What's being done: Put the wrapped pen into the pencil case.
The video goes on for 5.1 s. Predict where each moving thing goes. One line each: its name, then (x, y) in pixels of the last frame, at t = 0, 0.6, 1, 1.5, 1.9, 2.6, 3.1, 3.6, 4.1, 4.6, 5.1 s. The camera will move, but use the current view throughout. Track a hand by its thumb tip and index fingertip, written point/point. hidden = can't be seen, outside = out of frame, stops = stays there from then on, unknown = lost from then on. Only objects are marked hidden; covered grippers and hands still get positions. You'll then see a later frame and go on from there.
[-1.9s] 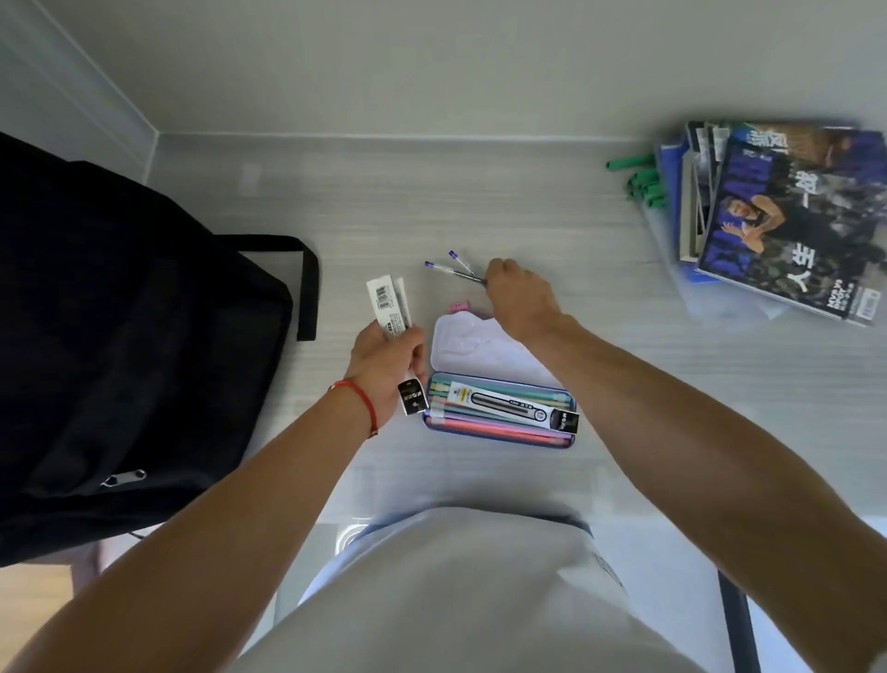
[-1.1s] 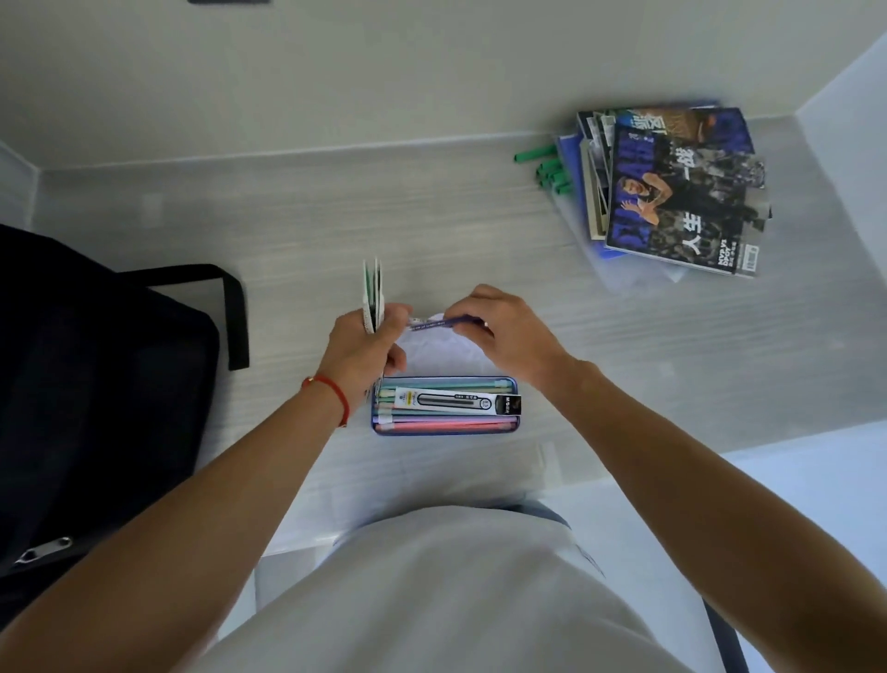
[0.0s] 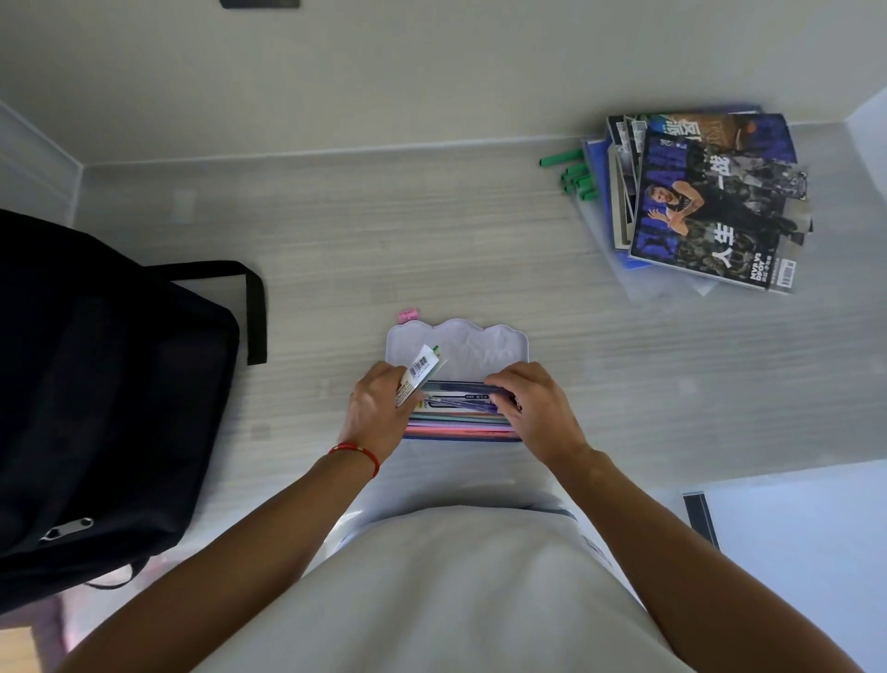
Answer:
wrapped pen in white and black packet: (457, 402) (467, 406) (470, 412) (527, 388) (477, 405) (481, 408) hidden hidden hidden hidden hidden
bunch of wrapped pens with barcodes: (412, 380) (409, 374) (415, 375) (431, 374) (418, 367) (459, 394) (477, 408) (473, 413) (457, 415) stops
left hand: (417, 391)/(410, 389) (417, 384)/(408, 388) (419, 386)/(411, 378) (433, 380)/(413, 373) (420, 376)/(403, 379) (455, 403)/(448, 383) (450, 425)/(450, 388) (428, 411)/(433, 393) (395, 391)/(415, 372) (356, 398)/(374, 372) (357, 411)/(371, 385)
right hand: (498, 396)/(494, 385) (515, 415)/(515, 405) (520, 410)/(515, 411) (570, 404)/(567, 405) (523, 414)/(516, 418) (521, 399)/(518, 385) (519, 416)/(513, 390) (511, 412)/(510, 398) (538, 366)/(532, 355) (414, 309)/(403, 304) (406, 301)/(405, 300)

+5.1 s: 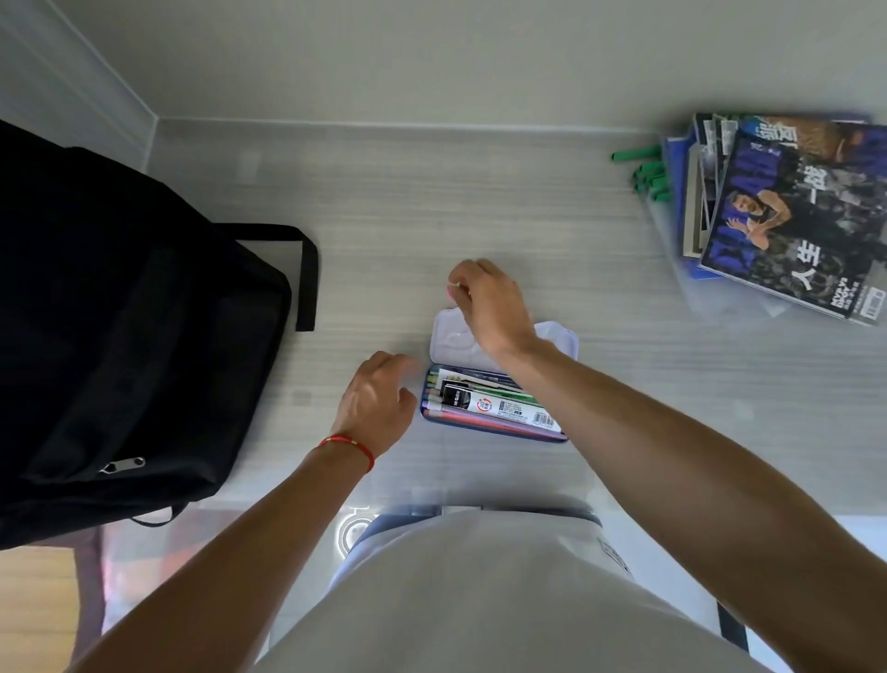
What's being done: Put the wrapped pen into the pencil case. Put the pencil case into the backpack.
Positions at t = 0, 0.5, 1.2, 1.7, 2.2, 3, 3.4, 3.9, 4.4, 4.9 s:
blue cartoon tin pencil case: (496, 402) (496, 402) (494, 403) (497, 400) (500, 391) (505, 396) (505, 397) (502, 396) (503, 396) (498, 360)
small pink eraser: (452, 293) (438, 376) (437, 377) (437, 378) (437, 378) hidden hidden hidden hidden hidden
left hand: (399, 390)/(415, 366) (401, 399)/(422, 388) (422, 400)/(443, 378) (441, 387)/(443, 352) (446, 336)/(449, 330) (463, 412)/(461, 387) (461, 416)/(465, 383) (457, 408)/(466, 367) (458, 414)/(467, 364) (451, 391)/(460, 341)
right hand: (459, 286)/(458, 284) (440, 370)/(446, 375) (516, 423)/(514, 402) (580, 380)/(557, 366) (602, 340)/(581, 339) (545, 421)/(557, 374) (542, 420)/(556, 366) (544, 420)/(572, 366) (543, 421)/(571, 365) (542, 390)/(555, 328)

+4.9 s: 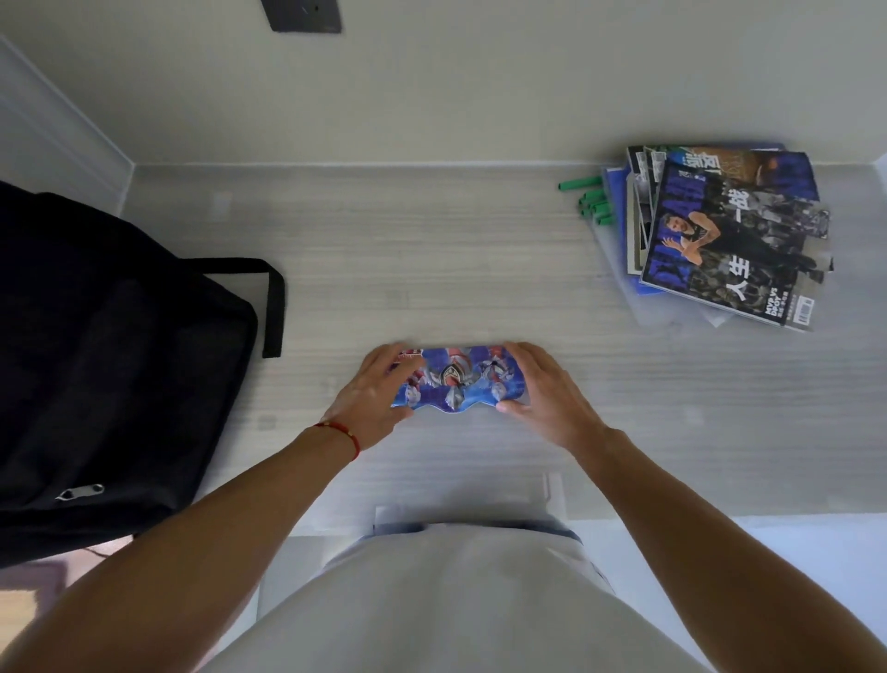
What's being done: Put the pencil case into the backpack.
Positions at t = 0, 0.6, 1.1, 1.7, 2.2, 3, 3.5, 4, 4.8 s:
black Nike backpack: (105, 375) (105, 375) (105, 375) (105, 375) outside outside outside outside outside
left hand: (412, 409)/(419, 360) (339, 390)/(342, 361) (147, 508)/(133, 465) outside outside outside outside outside outside
right hand: (499, 404)/(509, 344) (402, 376)/(387, 337) (192, 463)/(166, 419) outside outside outside outside outside (86, 158)/(75, 190)

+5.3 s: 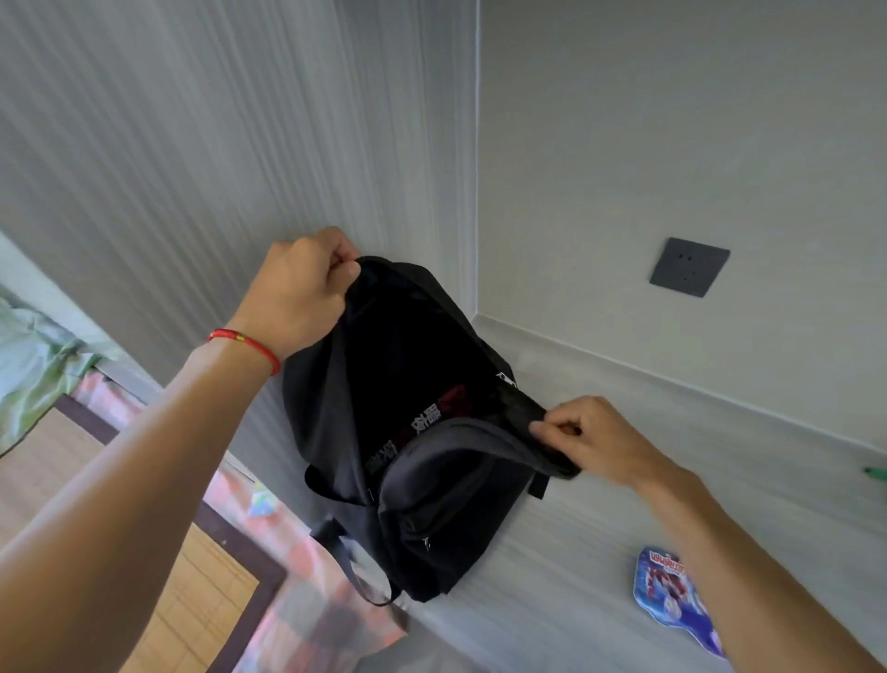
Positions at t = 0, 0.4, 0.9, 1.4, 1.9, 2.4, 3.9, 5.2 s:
blue cartoon tin pencil case: (682, 601) (682, 601) (682, 601) (682, 601) (721, 609) (616, 451) (408, 408) hidden
left hand: (347, 263)/(354, 264) (361, 286)/(359, 271) (365, 313)/(363, 281) (543, 470)/(565, 447) (629, 550)/(651, 530) (512, 450)/(520, 422) (448, 482)/(416, 450) (386, 460)/(397, 438)
right hand: (531, 421)/(563, 447) (512, 473)/(508, 453) (472, 515)/(456, 472) (615, 475)/(603, 458) (674, 630)/(677, 564) (614, 501)/(620, 410) (422, 395)/(423, 388) (424, 444)/(384, 410)

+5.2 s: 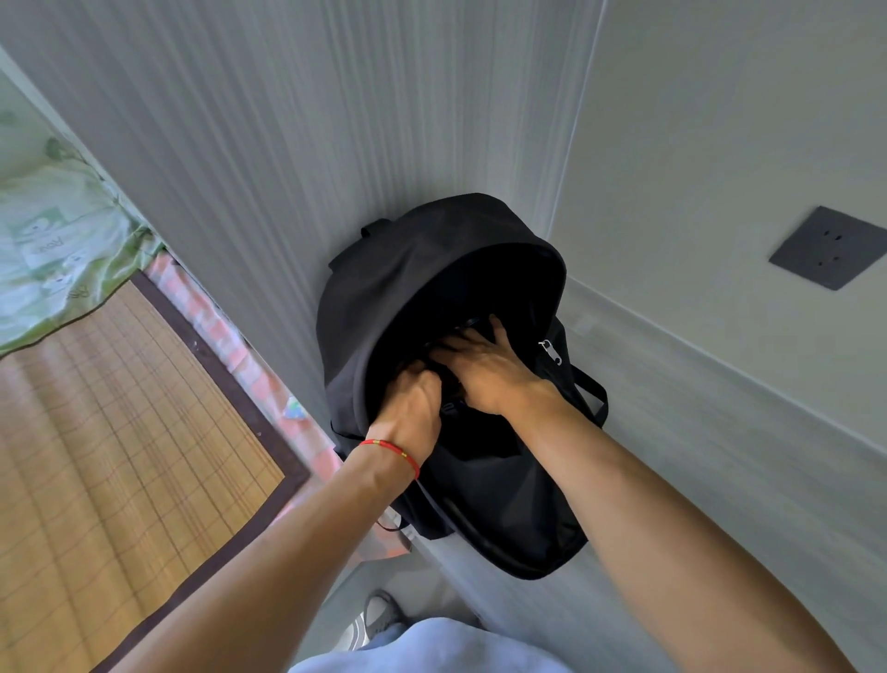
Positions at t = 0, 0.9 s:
left hand: (417, 398)/(431, 379) (484, 406)/(494, 372)
right hand: (459, 390)/(424, 347) (562, 347)/(557, 339)

